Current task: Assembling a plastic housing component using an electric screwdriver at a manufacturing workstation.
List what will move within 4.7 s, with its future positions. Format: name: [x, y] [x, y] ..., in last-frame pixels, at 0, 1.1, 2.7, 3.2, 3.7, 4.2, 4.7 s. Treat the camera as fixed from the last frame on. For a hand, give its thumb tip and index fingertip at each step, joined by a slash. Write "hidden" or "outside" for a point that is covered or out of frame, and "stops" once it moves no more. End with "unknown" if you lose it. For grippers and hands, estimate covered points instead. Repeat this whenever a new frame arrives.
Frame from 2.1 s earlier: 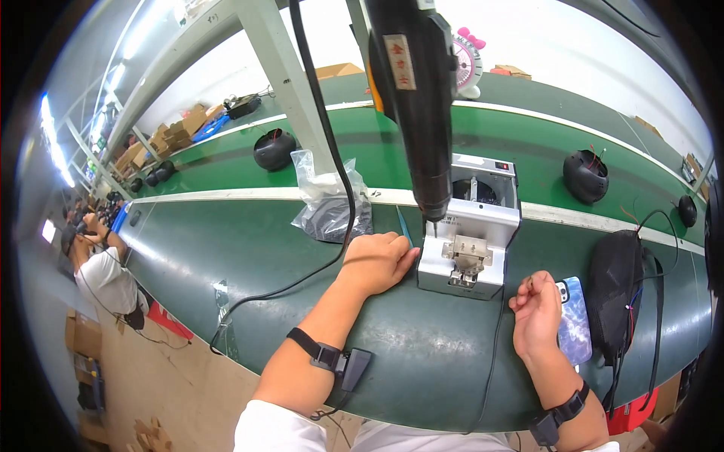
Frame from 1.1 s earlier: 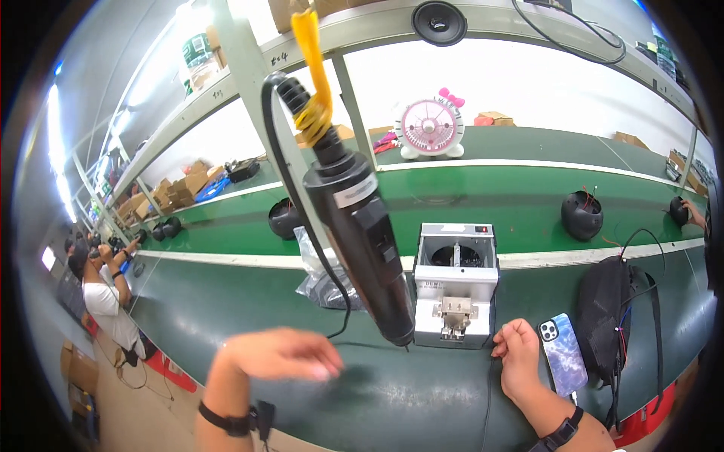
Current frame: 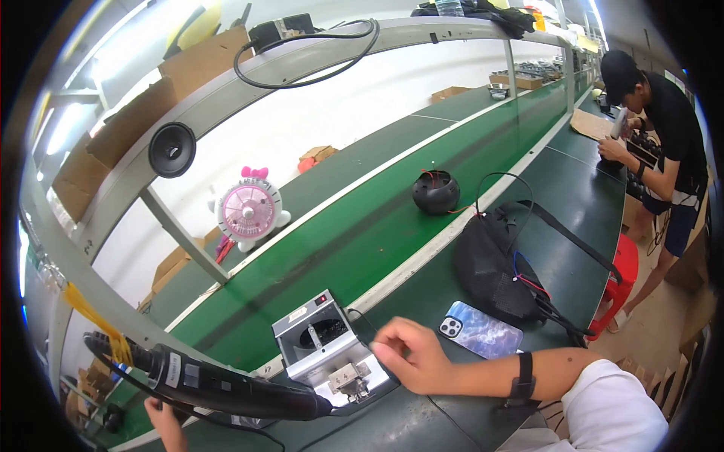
black and yellow electric screwdriver: [226, 390] [226, 390] outside [278, 444] [273, 415] [268, 416] [251, 398]
black round plastic housing: hidden [397, 439] [416, 425] [419, 430] [401, 437] [394, 443] outside
left hand: [163, 393]/[160, 391] [285, 433]/[233, 417] outside/[232, 446] outside/[299, 408] [231, 451]/[287, 389] outside/[272, 383] [211, 440]/[258, 360]
right hand: [379, 345]/[381, 343] outside/[377, 408] outside/[386, 407] outside/[385, 399] outside/[379, 398] outside/[380, 405] outside/[377, 423]

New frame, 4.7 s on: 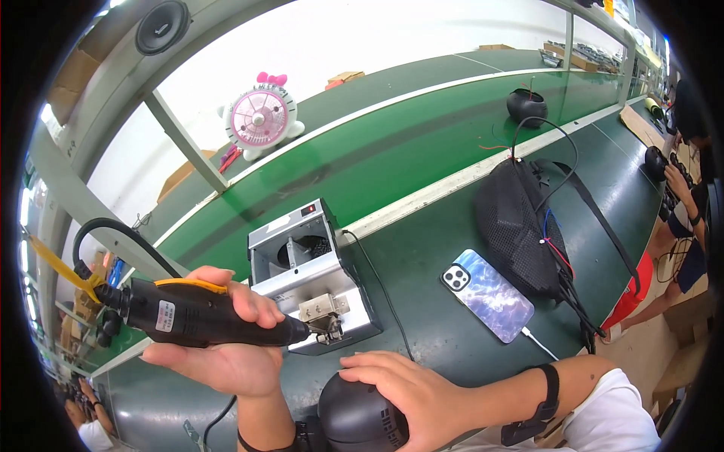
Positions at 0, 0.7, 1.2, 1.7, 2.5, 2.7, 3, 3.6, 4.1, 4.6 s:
black and yellow electric screwdriver: [204, 316] [173, 435] [236, 419] [233, 392] [210, 306] [221, 298] [223, 297] [143, 371] [151, 419] [149, 427]
right hand: outside/[349, 377] outside/[344, 378] outside/[363, 359] outside/[361, 357] outside/[342, 425] outside/[340, 422] outside/[342, 421] [372, 437]/[350, 381] [353, 414]/[342, 401] [365, 448]/[330, 383]

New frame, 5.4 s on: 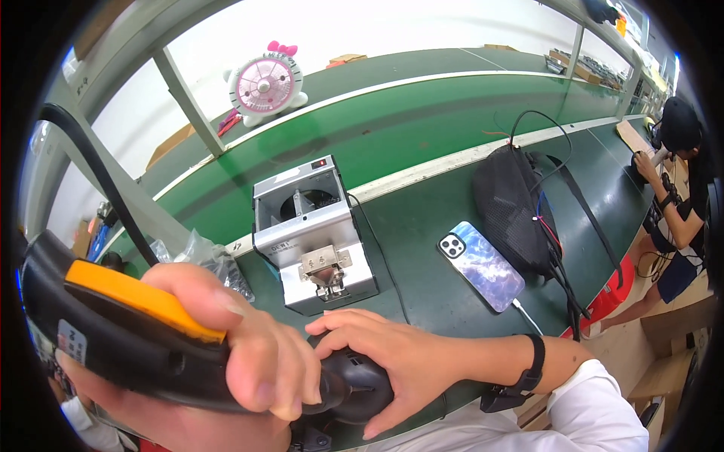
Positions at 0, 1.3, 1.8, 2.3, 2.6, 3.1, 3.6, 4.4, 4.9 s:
black and yellow electric screwdriver: [153, 339] [227, 180] [248, 186] [257, 177] [219, 207] [171, 274] [267, 238] [262, 253] [227, 286]
black round plastic housing: [355, 384] [369, 356] [373, 354] [373, 350] [387, 341] [380, 353] [390, 361] [396, 367] [390, 373]
left hand: [73, 335]/[204, 282] [125, 185]/[264, 150] [173, 174]/[281, 165] [187, 178]/[294, 169] [128, 215]/[255, 185] [94, 266]/[184, 242] [172, 223]/[307, 208] [173, 255]/[311, 271] [104, 301]/[311, 246]
right hand: [372, 424]/[322, 355] [377, 400]/[348, 350] [373, 402]/[354, 353] [373, 396]/[358, 340] [384, 394]/[375, 333] [381, 398]/[353, 349] [378, 396]/[357, 348] [378, 398]/[363, 349] [380, 406]/[362, 356]

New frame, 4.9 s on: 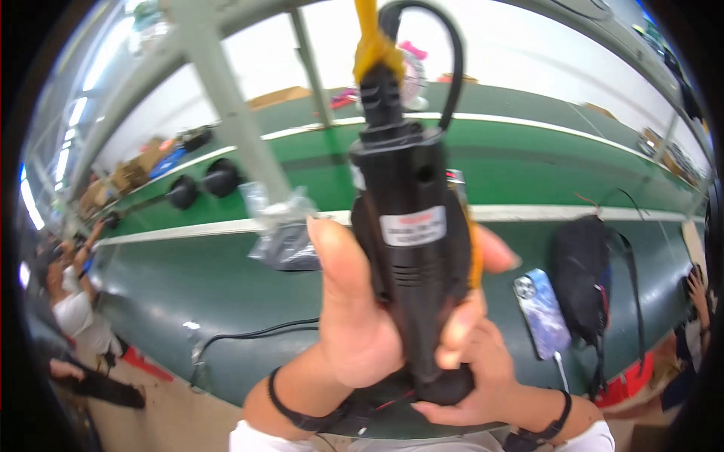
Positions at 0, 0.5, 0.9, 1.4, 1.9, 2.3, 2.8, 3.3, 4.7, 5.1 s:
black and yellow electric screwdriver: [416, 254] [367, 162] [338, 163] [338, 163] [338, 163] [338, 163] [338, 163] [338, 163] [395, 161] [381, 169]
black round plastic housing: [446, 379] [457, 336] [440, 343] [371, 379] [221, 203] [404, 148] stops
black round plastic housing: [183, 192] [183, 192] [183, 192] [183, 192] [183, 192] [183, 192] [213, 174] [215, 171] [426, 394] [451, 381]
left hand: [260, 216]/[490, 248] [413, 296]/[377, 238] [418, 411]/[416, 311] [326, 428]/[349, 356] [207, 195]/[207, 206] [249, 171]/[267, 188] [231, 190]/[208, 186] [230, 187]/[213, 186] [487, 215]/[408, 110] [410, 113]/[438, 153]
right hand: [427, 405]/[441, 355] [448, 409]/[448, 337] [437, 423]/[441, 324] [451, 429]/[417, 341] [420, 370]/[423, 341] [417, 369]/[422, 346] [414, 379]/[423, 349] [406, 391]/[415, 354] [415, 410]/[423, 330] [437, 410]/[429, 337]

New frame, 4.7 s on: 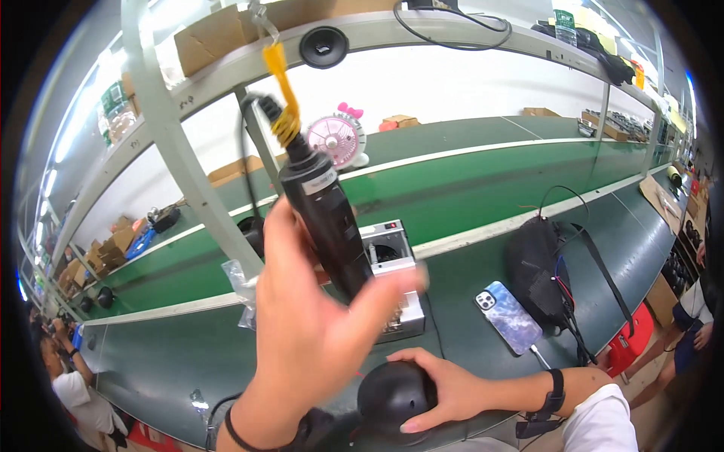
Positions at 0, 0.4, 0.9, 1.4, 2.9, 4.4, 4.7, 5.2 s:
black and yellow electric screwdriver: [330, 232] [324, 237] [326, 241] [273, 285] [323, 302] [324, 250] [313, 262] [365, 304]
black round plastic housing: [397, 401] [431, 379] [411, 381] [408, 390] [399, 363] [448, 350] [445, 353] [449, 359]
left hand: [389, 261]/[326, 199] [331, 196]/[363, 217] [348, 224]/[374, 243] [204, 313]/[308, 257] [328, 333]/[370, 280] [319, 218]/[358, 233] [294, 233]/[359, 238] [387, 314]/[430, 290]
right hand: [405, 425]/[394, 360] [424, 421]/[398, 363] [417, 438]/[395, 363] [435, 432]/[417, 353] [416, 405]/[412, 335] [412, 402]/[406, 348] [409, 412]/[405, 349] [408, 423]/[405, 350]

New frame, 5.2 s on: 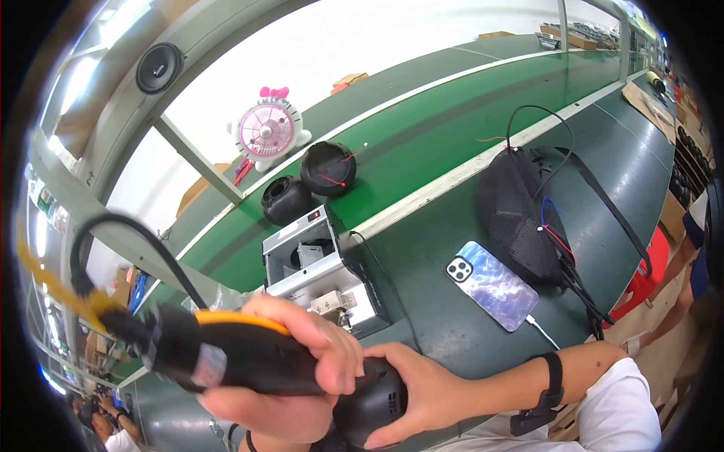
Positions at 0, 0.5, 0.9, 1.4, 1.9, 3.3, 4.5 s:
black and yellow electric screwdriver: [243, 356] [277, 368] [209, 276] [240, 286] [209, 411] hidden [173, 390]
black round plastic housing: [370, 401] [372, 395] [370, 394] [366, 403] [356, 396] [362, 378] [357, 389]
left hand: [191, 411]/[307, 332] [252, 423]/[326, 339] [154, 279]/[219, 240] [194, 280]/[253, 258] outside/[251, 392] unknown
right hand: [374, 442]/[367, 354] [365, 432]/[373, 350] [373, 421]/[362, 363] [388, 448]/[348, 385] [380, 437]/[335, 360] [368, 410]/[365, 402] [376, 436]/[341, 378]

